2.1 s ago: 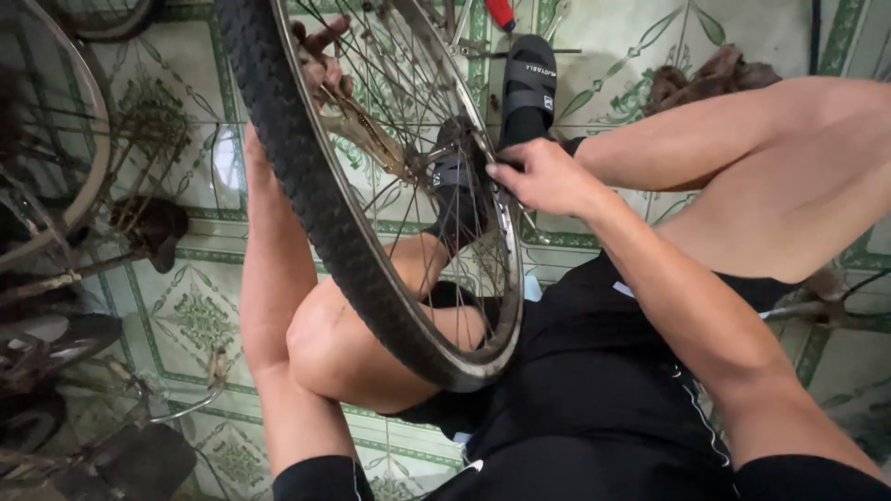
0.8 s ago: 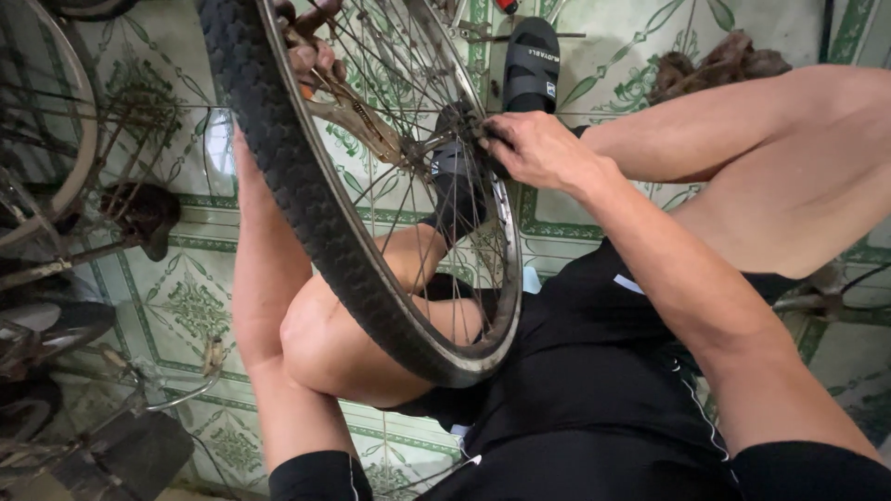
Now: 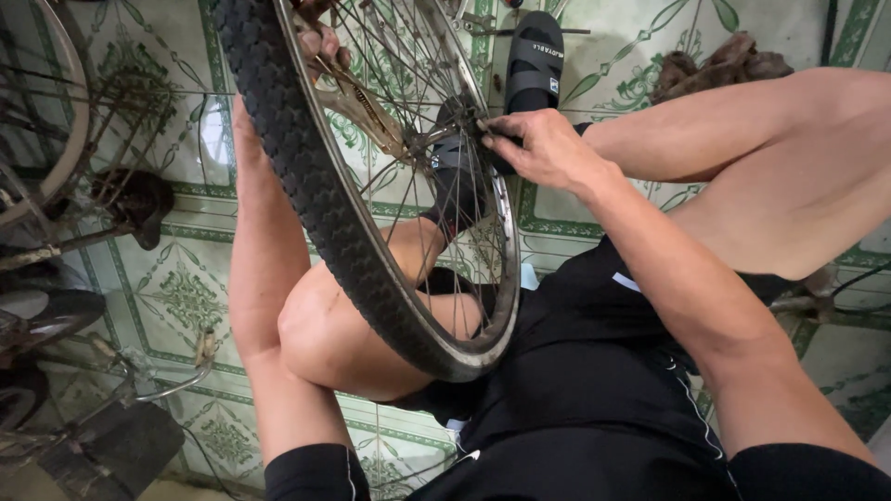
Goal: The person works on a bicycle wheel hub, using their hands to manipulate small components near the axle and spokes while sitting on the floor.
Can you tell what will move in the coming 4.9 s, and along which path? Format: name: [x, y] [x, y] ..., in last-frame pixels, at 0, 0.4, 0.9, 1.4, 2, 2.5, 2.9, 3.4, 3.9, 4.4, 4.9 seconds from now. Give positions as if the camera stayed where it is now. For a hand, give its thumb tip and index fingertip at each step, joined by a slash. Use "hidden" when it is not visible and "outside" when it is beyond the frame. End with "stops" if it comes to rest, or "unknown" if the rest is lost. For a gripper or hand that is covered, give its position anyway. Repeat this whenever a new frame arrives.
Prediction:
small metal wrench: [496, 142] [497, 140] [496, 146] [503, 182] [501, 151] [496, 135] [497, 141] [498, 147] [507, 164] [506, 190] [498, 140]
left hand: [276, 84]/[294, 42] [274, 87]/[295, 50] [274, 89]/[294, 54] [279, 91]/[298, 40] [273, 90]/[291, 41] [266, 94]/[286, 45] [260, 94]/[283, 42] [260, 88]/[280, 36] [257, 85]/[289, 44] [274, 78]/[294, 39] [267, 82]/[287, 48]
right hand: [488, 142]/[484, 126] [489, 137]/[487, 120] [489, 146]/[487, 134] [479, 149]/[484, 160] [502, 156]/[507, 147] [489, 138]/[486, 119] [486, 140]/[479, 122] [484, 140]/[482, 126] [484, 143]/[493, 139] [478, 144]/[486, 164] [502, 147]/[506, 134]

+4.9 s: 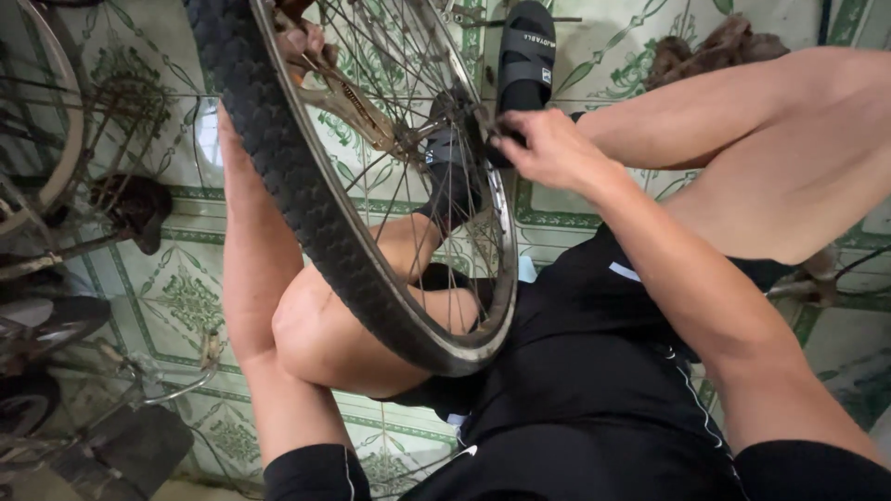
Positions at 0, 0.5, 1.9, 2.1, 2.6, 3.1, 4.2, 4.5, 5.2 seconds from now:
small metal wrench: [491, 136] [491, 131] [505, 163] [497, 169] [508, 180] [490, 130] [505, 154] [509, 177] [512, 193]
left hand: [256, 82]/[276, 48] [249, 87]/[272, 51] [257, 80]/[274, 45] [259, 82]/[276, 43] [267, 66]/[282, 24] [260, 72]/[277, 28] [265, 65]/[282, 23] [283, 70]/[291, 26] [256, 53]/outside
right hand: [495, 143]/[499, 130] [485, 134]/[480, 116] [479, 139]/[489, 133] [475, 136]/[481, 153] [490, 161]/[496, 161] [488, 135]/[485, 119] [484, 140]/[486, 131] [479, 140]/[486, 149] [486, 155]/[493, 168]

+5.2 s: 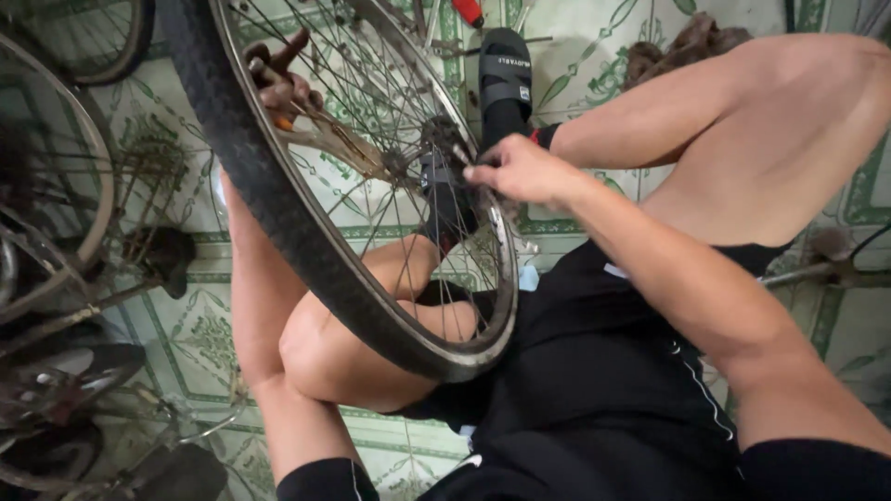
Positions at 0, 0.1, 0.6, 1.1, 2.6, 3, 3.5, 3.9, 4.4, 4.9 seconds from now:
small metal wrench: [497, 202] [506, 194] [471, 145] [465, 136] [467, 140] [470, 147] [489, 197] [480, 150] [474, 135] [474, 143]
left hand: [249, 102]/[256, 53] [255, 104]/[256, 52] [269, 104]/[262, 64] [257, 125]/[268, 90] [301, 112]/[297, 98] [295, 106]/[292, 96] [296, 101]/[293, 88] [281, 95]/[284, 81] [252, 127]/[265, 86] [272, 115]/[278, 85]
right hand: [467, 169]/[477, 181] [476, 167]/[484, 170] [475, 149]/[468, 130] [470, 139]/[459, 120] [474, 145]/[465, 123] [475, 153]/[472, 140] [461, 160]/[478, 172] [483, 153]/[486, 141] [483, 142]/[473, 122] [474, 148]/[469, 136]

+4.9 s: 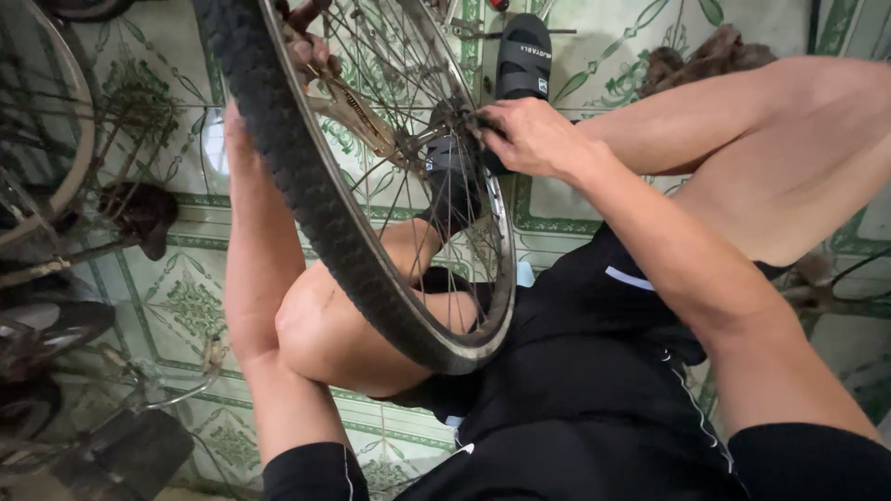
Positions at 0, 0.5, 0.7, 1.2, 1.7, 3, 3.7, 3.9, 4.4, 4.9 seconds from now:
bicycle wheel with black tire: [386, 141] [403, 144] [409, 156] [421, 159] [418, 137] [407, 131] [410, 137] [381, 147] [385, 118] [379, 150]
locking pliers: [354, 116] [326, 110] [316, 108] [348, 110] [382, 112] [379, 108] [383, 113] [373, 108] [355, 98] [350, 124]
small metal wrench: [484, 131] [489, 130] [489, 146] [520, 173] [511, 186] [503, 127] [506, 133] hidden hidden hidden
left hand: [279, 72]/[289, 39] [304, 39]/[309, 1] [307, 67]/[311, 20] [325, 138]/[329, 120] [315, 38]/[327, 39] [321, 53]/[326, 45] [339, 52]/[334, 45] [337, 28]/[341, 17] [233, 78]/[236, 60] [284, 64]/[301, 19]
right hand: [485, 136]/[480, 123] [486, 137]/[487, 127] [489, 148]/[488, 135] [494, 131]/[499, 130] [488, 135]/[499, 150] [500, 129]/[494, 115] [498, 134]/[498, 121] [496, 137]/[498, 130] [483, 145]/[493, 150] [454, 150]/[462, 160]

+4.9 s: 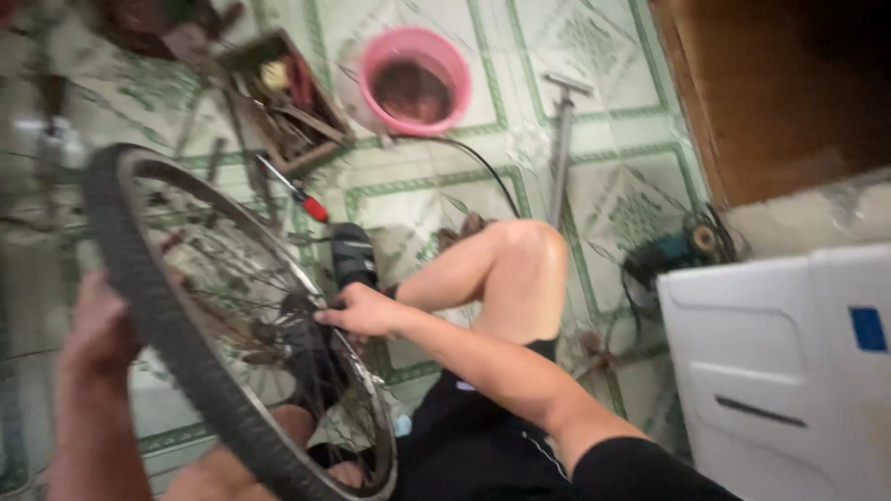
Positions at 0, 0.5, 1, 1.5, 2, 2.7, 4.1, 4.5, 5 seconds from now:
bicycle wheel with black tire: [248, 334] [267, 331] [256, 329] [262, 323] [306, 285] [274, 324] [259, 327] stops
locking pliers: [216, 320] [186, 314] [151, 307] [165, 299] [248, 286] [180, 294] [157, 305] [163, 303] [166, 303]
small metal wrench: hidden [364, 320] [376, 312] [368, 313] [398, 322] hidden [341, 311] [351, 329] [361, 342]
left hand: [148, 284]/[165, 248] [155, 270]/[157, 229] [152, 283]/[160, 240] [159, 275]/[161, 228] [224, 255]/[219, 222] [174, 271]/[172, 227] [159, 283]/[165, 234] stops
right hand: [317, 317]/[325, 324] [344, 297]/[345, 297] [335, 304]/[337, 288] [329, 305]/[327, 294] [359, 304]/[358, 291] [340, 305]/[335, 292] [328, 306]/[330, 294] [324, 308]/[327, 306] [330, 318]/[337, 327]

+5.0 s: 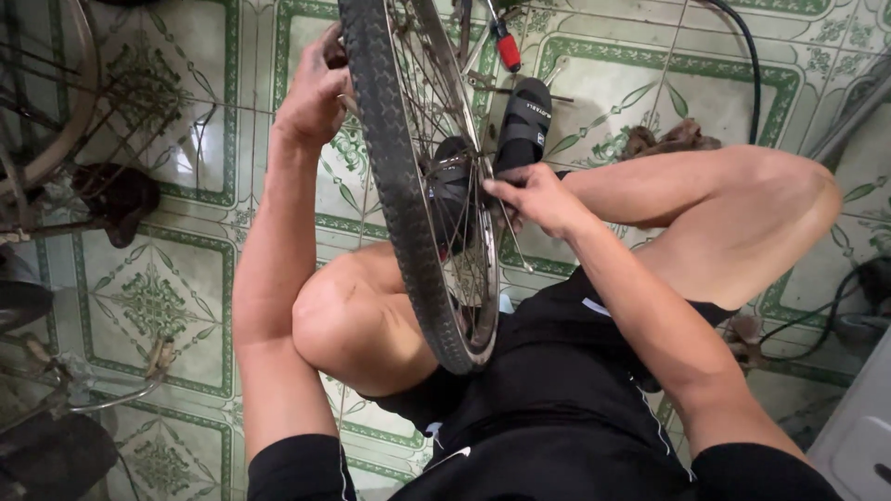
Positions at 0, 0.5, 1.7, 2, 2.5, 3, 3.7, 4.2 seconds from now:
locking pliers: [349, 106] [402, 159] stops
small metal wrench: [508, 223] [500, 174] [501, 194] [501, 208] [506, 225] [497, 175] [499, 196] [501, 205]
left hand: [353, 79]/[372, 25] [357, 76]/[367, 31] [358, 78]/[374, 32] [361, 77]/[374, 31] [360, 73]/[375, 32] [361, 74]/[377, 32] [354, 78]/[367, 40] [353, 77]/[364, 46]
right hand: [487, 184]/[489, 197] [493, 177]/[494, 161] [488, 178]/[489, 163] [485, 181]/[480, 180] [486, 191]/[485, 196] [493, 176]/[495, 161] [488, 180]/[488, 168] [484, 179]/[483, 174]

